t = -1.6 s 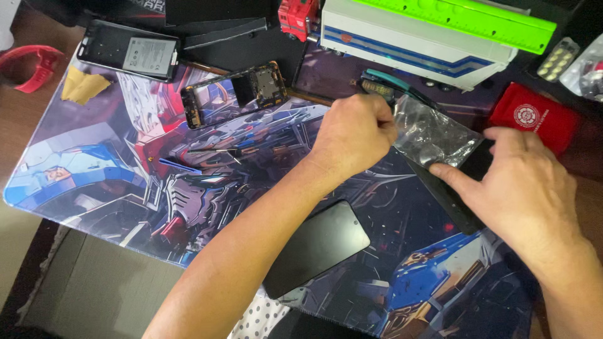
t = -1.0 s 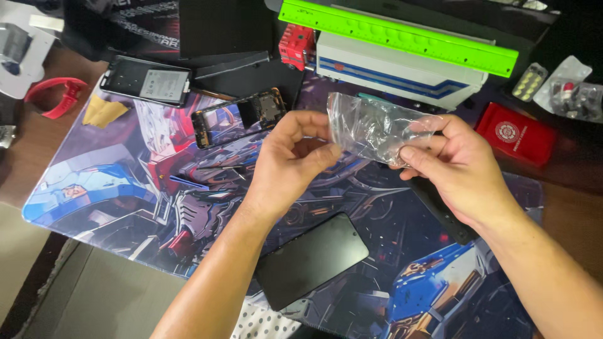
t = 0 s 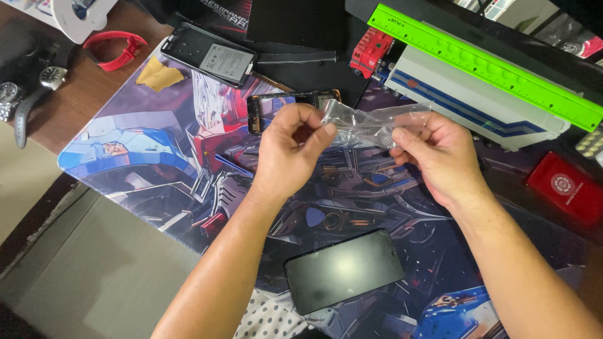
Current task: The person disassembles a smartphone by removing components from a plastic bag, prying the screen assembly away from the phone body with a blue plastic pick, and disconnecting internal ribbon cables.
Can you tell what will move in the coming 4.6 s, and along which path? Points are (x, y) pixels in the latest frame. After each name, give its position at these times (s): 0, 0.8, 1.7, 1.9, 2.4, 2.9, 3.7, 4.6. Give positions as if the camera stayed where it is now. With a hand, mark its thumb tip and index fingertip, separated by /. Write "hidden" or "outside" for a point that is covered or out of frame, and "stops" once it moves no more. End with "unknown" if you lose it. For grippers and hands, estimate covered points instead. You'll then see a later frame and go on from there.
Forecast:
clear plastic zip bag: (371, 126) (374, 140) (369, 141) (369, 142) (370, 148) (370, 129) (369, 150) (376, 135)
clear suction cup with metal ring: (388, 137) (376, 144) (380, 148) (375, 149) hidden hidden hidden hidden
left hand: (332, 129)/(321, 125) (341, 153)/(351, 149) (354, 151)/(353, 153) (353, 152)/(356, 148) (365, 164)/(366, 153) (345, 132)/(348, 132) (353, 162)/(353, 153) (328, 126)/(322, 131)
right hand: (399, 133)/(396, 125) (390, 142)/(384, 130) (385, 149)/(378, 142) (381, 153)/(376, 145) (381, 150)/(385, 146) (387, 145)/(391, 141) (383, 152)/(389, 145) (424, 137)/(421, 127)

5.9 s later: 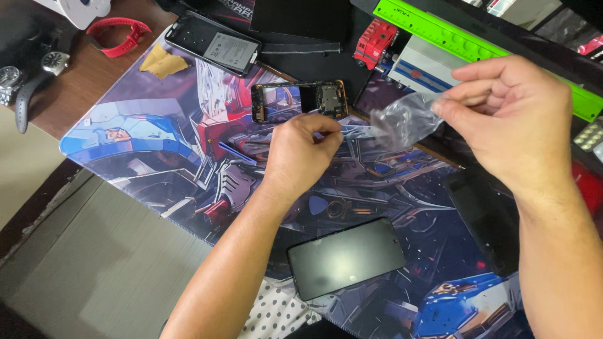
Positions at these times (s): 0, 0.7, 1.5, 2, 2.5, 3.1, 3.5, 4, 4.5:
clear plastic zip bag: (407, 120) (405, 116) (394, 105) (376, 113) (320, 100) (309, 91) (332, 92) (339, 111) (356, 94)
left hand: (338, 135)/(337, 127) (347, 149)/(351, 141) (334, 128)/(323, 117) (318, 120)/(318, 100) (313, 117)/(308, 104) (307, 118)/(308, 110) (331, 57)/(335, 49) unknown
right hand: (441, 101)/(457, 76) (459, 86)/(470, 66) (452, 91)/(464, 69) (414, 86)/(419, 77) (331, 98)/(333, 86) (340, 105)/(327, 92) (359, 97)/(358, 54) (382, 37)/(387, 35) (382, 47)/(384, 47)

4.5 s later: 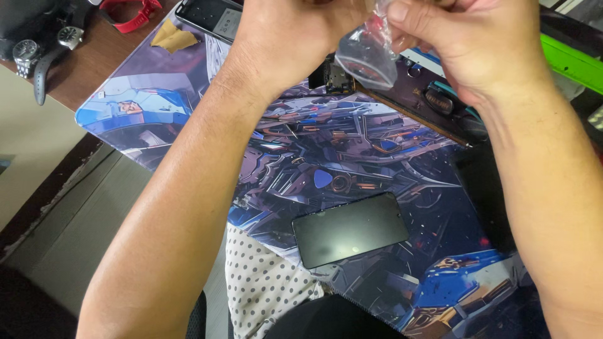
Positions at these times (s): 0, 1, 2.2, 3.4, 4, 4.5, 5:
clear plastic zip bag: (367, 49) (336, 47) (490, 138) (504, 164) stops
clear suction cup with metal ring: hidden hidden hidden (339, 54) (328, 65) (328, 61) (328, 53)
right hand: (395, 10)/(396, 10) (361, 24)/(357, 22) (483, 144)/(491, 120) (360, 51)/(356, 47) (338, 66)/(334, 62) (342, 68)/(336, 60) (334, 76)/(333, 65)

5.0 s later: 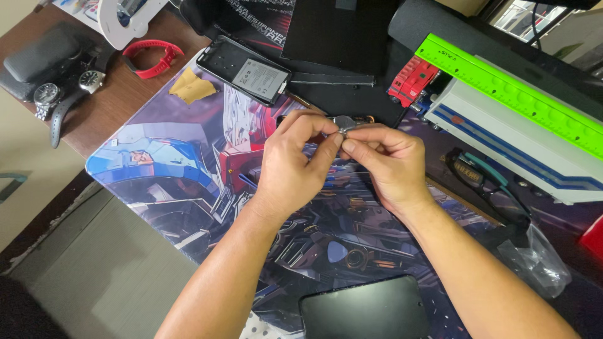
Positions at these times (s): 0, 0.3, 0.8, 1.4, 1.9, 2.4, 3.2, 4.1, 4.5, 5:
left hand: (337, 138)/(331, 129) (336, 140)/(331, 132) (337, 143)/(332, 136) (339, 145)/(333, 137) (333, 144)/(330, 141) (335, 147)/(330, 145) (334, 147)/(328, 143) stops

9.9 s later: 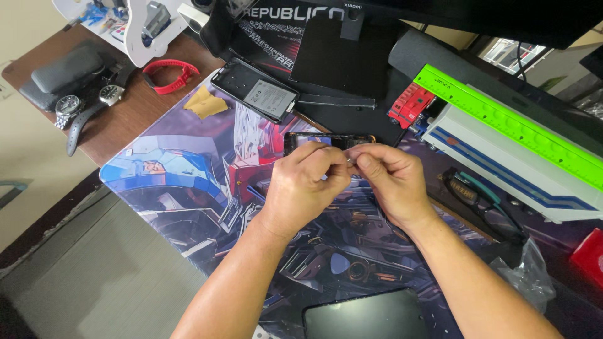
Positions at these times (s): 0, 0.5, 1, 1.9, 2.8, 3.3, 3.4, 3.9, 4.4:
left hand: (342, 161)/(340, 160) (343, 161)/(339, 160) (333, 156)/(328, 151) (335, 159)/(330, 156) (341, 158)/(339, 159) stops
right hand: (363, 160)/(352, 153) (361, 156)/(352, 150) (367, 156)/(360, 144) (356, 159)/(350, 145) (357, 159)/(365, 138) (359, 158)/(366, 139) (360, 158)/(367, 138) (361, 159)/(369, 142) (357, 160)/(365, 146)

